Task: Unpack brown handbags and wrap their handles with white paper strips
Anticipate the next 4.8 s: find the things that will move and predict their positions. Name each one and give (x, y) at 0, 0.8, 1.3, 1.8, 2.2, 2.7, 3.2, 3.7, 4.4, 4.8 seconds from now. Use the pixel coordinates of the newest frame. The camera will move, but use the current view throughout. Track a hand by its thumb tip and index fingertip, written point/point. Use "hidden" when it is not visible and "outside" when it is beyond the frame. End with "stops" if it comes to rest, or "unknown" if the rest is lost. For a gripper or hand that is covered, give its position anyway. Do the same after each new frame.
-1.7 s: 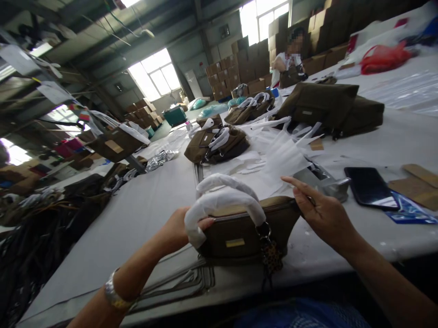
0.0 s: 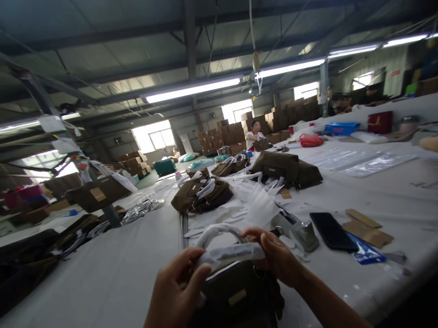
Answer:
brown handbag with leopard charm: (236, 287) (239, 288) (235, 278) (236, 260) (250, 263) (240, 265) (225, 271) (228, 264) (218, 289) (222, 285)
white serrated strip: hidden hidden hidden hidden hidden hidden (274, 238) (289, 242) (246, 280) (228, 254)
left hand: (201, 256)/(204, 270) (233, 238)/(228, 253) unknown
right hand: (259, 235)/(243, 242) (241, 248)/(239, 236) (239, 277)/(238, 242) (300, 268)/(289, 256) (295, 263)/(293, 265) (295, 264)/(290, 261) (270, 242)/(272, 239) (298, 246)/(296, 252) (268, 292)/(251, 284) (233, 261)/(226, 269)

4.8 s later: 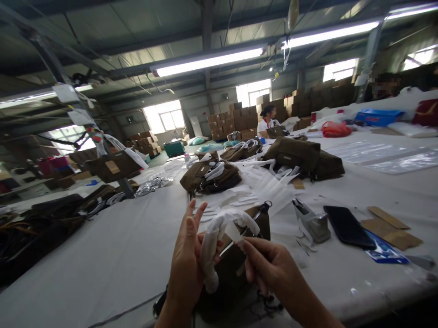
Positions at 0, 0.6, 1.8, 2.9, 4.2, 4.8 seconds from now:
brown handbag with leopard charm: (229, 264) (230, 273) (235, 275) (234, 265) (219, 264) (219, 264)
white serrated strip: (236, 236) (255, 233) (235, 222) (248, 262) (237, 257) (237, 257)
left hand: (194, 217)/(195, 202) (225, 210)/(225, 204) (233, 219)/(225, 202) (240, 231)/(233, 222) (274, 302)/(282, 307) (257, 281)/(257, 264)
right hand: (241, 243)/(232, 249) (259, 233)/(246, 219) (226, 230)/(242, 244) (292, 237)/(284, 229) (325, 267)/(319, 255) (292, 263)/(286, 258)

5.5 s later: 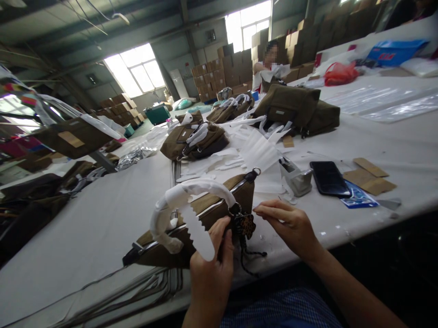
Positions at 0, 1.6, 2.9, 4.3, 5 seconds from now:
white tissue paper sheet: hidden hidden hidden (262, 153) (266, 199)
left hand: (226, 236)/(229, 219) (236, 231)/(246, 227) (243, 234)/(247, 233) (237, 236)/(229, 222) (226, 224)/(224, 211)
right hand: (262, 213)/(254, 211) (260, 230)/(255, 227) (252, 231)/(249, 230) (271, 169)/(259, 161) unknown

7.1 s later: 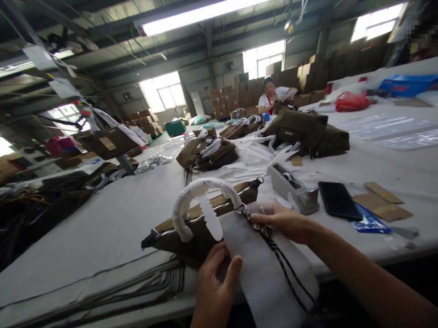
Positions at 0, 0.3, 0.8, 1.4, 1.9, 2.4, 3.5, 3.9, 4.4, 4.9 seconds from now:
white tissue paper sheet: (267, 264) (254, 253) (266, 258) (251, 264) (244, 268) (244, 257) (240, 254) (241, 235) (241, 236) (240, 264)
left hand: (237, 252)/(240, 251) (250, 245)/(248, 231) (250, 239)/(245, 231) (248, 241)/(252, 235) (237, 237)/(236, 226) (238, 244)/(234, 224) (236, 241)/(227, 221) (231, 241)/(226, 217) (243, 249)/(230, 223) (229, 245)/(230, 232)
right hand: (253, 219)/(242, 216) (247, 222)/(241, 218) (273, 214)/(256, 220) (249, 237)/(250, 227) (253, 302)/(251, 260) (241, 224)/(244, 231) (241, 231)/(243, 234) (238, 234)/(245, 242) (239, 236)/(245, 245) (243, 231)/(244, 238)

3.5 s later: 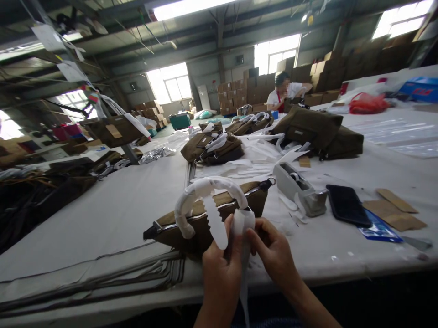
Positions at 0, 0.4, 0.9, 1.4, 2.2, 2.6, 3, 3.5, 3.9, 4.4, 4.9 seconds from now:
white tissue paper sheet: (243, 251) (245, 232) (246, 233) (243, 261) (245, 249) (243, 245) (244, 246) (243, 247) (245, 251) (245, 251) (241, 253)
piece of clear tape: hidden hidden hidden hidden hidden hidden (319, 192) (318, 213) (264, 241) (245, 223) hidden
left hand: (240, 237)/(231, 217) (234, 238)/(231, 213) (247, 247)/(235, 219) (234, 241)/(234, 228) (248, 239)/(242, 234) (247, 238)/(242, 233) (246, 238)/(241, 232) (246, 237)/(241, 232) (248, 239)/(244, 232) (248, 239)/(245, 231) (244, 237)/(245, 232)
right hand: (246, 228)/(246, 232) (241, 231)/(248, 240) (243, 233)/(248, 243) (248, 228)/(247, 236) (303, 190)/(302, 189) (311, 177)/(309, 185) (332, 190)/(327, 195) (316, 208)/(319, 213) (269, 242)/(269, 247) (245, 221)/(253, 233) (250, 220)/(257, 241)

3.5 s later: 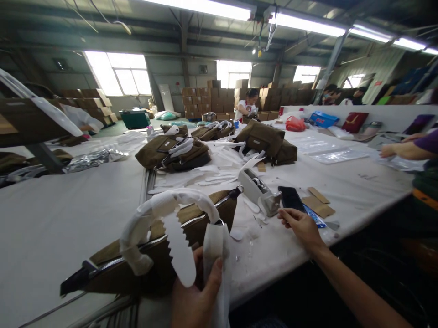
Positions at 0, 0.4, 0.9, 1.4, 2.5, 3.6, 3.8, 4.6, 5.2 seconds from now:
white tissue paper sheet: (217, 266) (219, 271) (219, 272) (215, 276) (218, 276) (217, 277) (216, 274) (214, 275) (213, 285)
piece of clear tape: (277, 212) (240, 258) (218, 238) hidden hidden hidden hidden hidden hidden
piece of clear tape: hidden hidden hidden hidden hidden hidden hidden (276, 203) (221, 320)
left hand: (220, 255)/(213, 247) (223, 256)/(216, 247) (222, 257)/(218, 246) (218, 256)/(217, 247) (220, 246)/(217, 241) (217, 293)/(208, 276) (217, 292)/(210, 276) (211, 291)/(205, 274) (213, 295)/(205, 276)
right hand: (276, 208)/(277, 212) (246, 258)/(245, 263) (218, 237)/(227, 248) (223, 233)/(230, 254) (221, 307)/(222, 300) (272, 184)/(272, 189) (273, 178)/(270, 189) (277, 202)/(279, 204) (222, 311)/(223, 323)

